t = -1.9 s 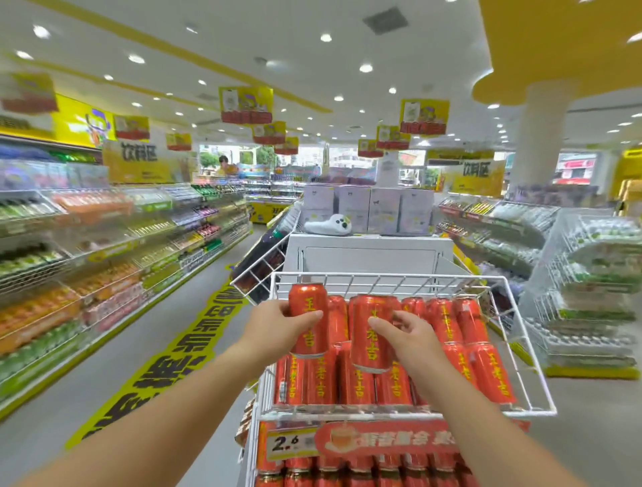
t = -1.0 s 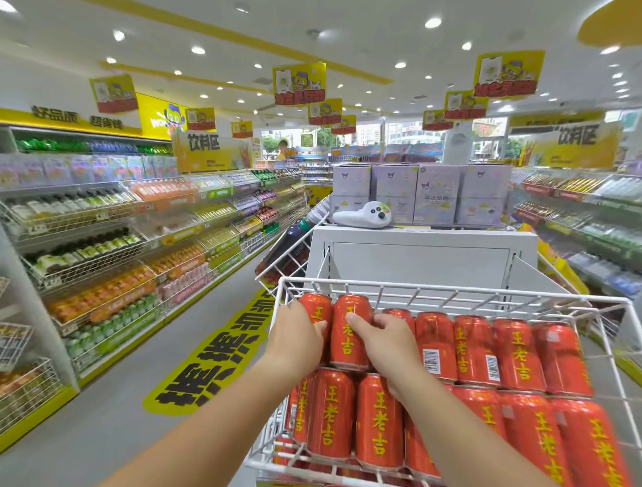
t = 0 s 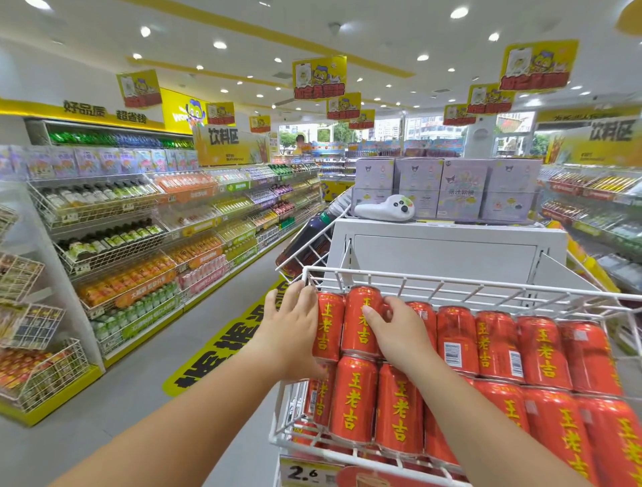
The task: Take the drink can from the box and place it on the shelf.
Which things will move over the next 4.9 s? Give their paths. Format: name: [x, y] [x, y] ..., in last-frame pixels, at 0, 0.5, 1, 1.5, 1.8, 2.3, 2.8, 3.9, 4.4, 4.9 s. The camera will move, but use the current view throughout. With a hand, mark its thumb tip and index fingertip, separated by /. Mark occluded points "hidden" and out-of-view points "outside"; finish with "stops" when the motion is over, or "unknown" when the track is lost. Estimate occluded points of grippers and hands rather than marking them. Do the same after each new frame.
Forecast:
red drink can: [326, 327] [324, 348] [316, 393] stops
left hand: [337, 368]/[320, 293] [326, 392]/[328, 306] [310, 439]/[323, 337] [320, 439]/[318, 335] [310, 453]/[303, 346] outside outside outside outside outside
right hand: [364, 305]/[378, 299] [367, 306]/[377, 302] [363, 305]/[379, 298] [368, 341]/[391, 304] [350, 412]/[376, 352] outside outside outside outside outside

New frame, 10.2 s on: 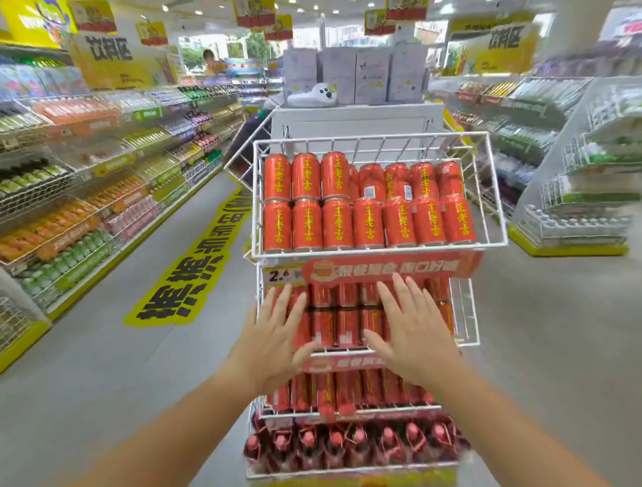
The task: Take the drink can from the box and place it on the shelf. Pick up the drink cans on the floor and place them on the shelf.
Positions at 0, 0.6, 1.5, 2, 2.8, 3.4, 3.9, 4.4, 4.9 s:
red drink can: hidden outside outside outside outside [343, 457] [336, 310] [336, 177] [367, 154]
red drink can: hidden outside outside outside outside [397, 470] [415, 331] [422, 199] [419, 163]
left hand: [316, 338]/[297, 303] outside/[336, 462] outside outside outside [342, 427]/[350, 435] [343, 279]/[343, 286] [345, 142]/[345, 158] [367, 137]/[363, 136]
right hand: [366, 328]/[382, 283] outside/[405, 462] outside outside outside [396, 473]/[395, 455] [396, 340]/[410, 318] [405, 188]/[440, 174] [401, 156]/[423, 155]

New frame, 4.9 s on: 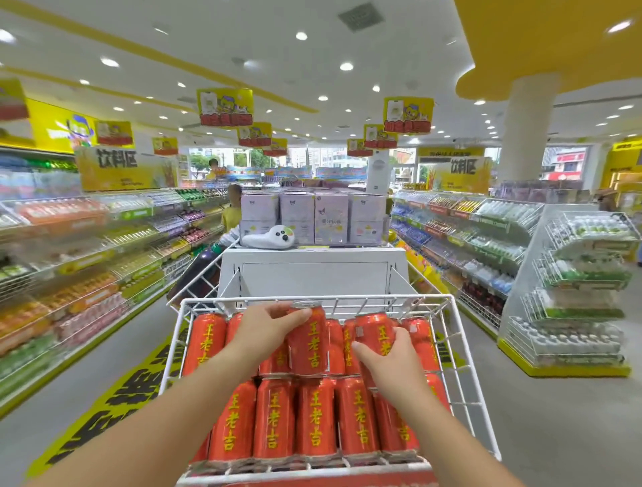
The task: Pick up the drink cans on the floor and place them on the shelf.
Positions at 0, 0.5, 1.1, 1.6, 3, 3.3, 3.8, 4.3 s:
red drink can: [375, 346] [357, 338] [348, 342] [349, 341] [346, 335] stops
left hand: [311, 315]/[305, 314] [317, 316]/[308, 307] [308, 321]/[295, 326] [309, 334]/[294, 321] outside outside outside outside
right hand: [352, 341]/[382, 330] [341, 335]/[373, 325] [338, 341]/[362, 328] [335, 351]/[362, 329] outside outside outside outside

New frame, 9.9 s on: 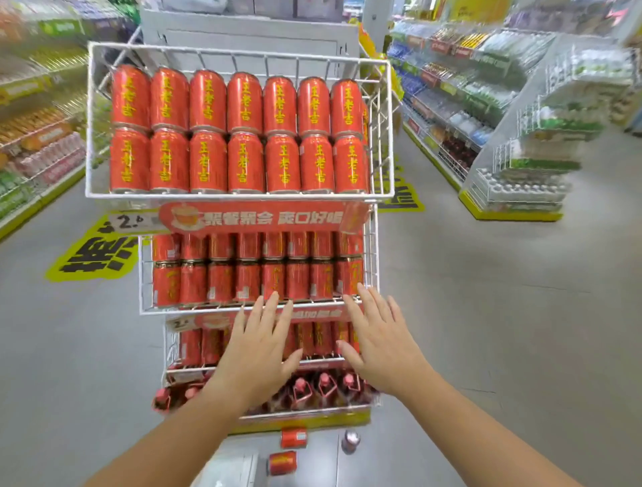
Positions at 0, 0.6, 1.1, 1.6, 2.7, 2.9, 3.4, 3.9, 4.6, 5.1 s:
red drink can: [282, 463] [282, 463] [282, 463] [286, 459] [315, 431] [311, 407] [283, 276] [165, 102] [110, 122] [121, 140]
red drink can: [350, 441] [350, 441] [350, 441] [351, 440] [349, 407] [355, 381] [359, 281] [298, 132] [178, 141] [177, 151]
left hand: [301, 351]/[285, 309] [326, 455]/[311, 428] outside/[291, 470] [278, 470]/[280, 452] [323, 444]/[317, 437] [326, 425]/[317, 410] [287, 281]/[289, 270] [200, 118]/[158, 89] [132, 131]/[115, 133] [143, 142]/[120, 139]
right hand: [339, 338]/[347, 296] [363, 462]/[364, 432] [349, 480]/[354, 457] [346, 450]/[352, 436] [343, 420]/[348, 401] [348, 398]/[354, 380] [348, 293]/[356, 278] [270, 125]/[290, 125] [154, 123]/[186, 120] [138, 126]/[194, 122]

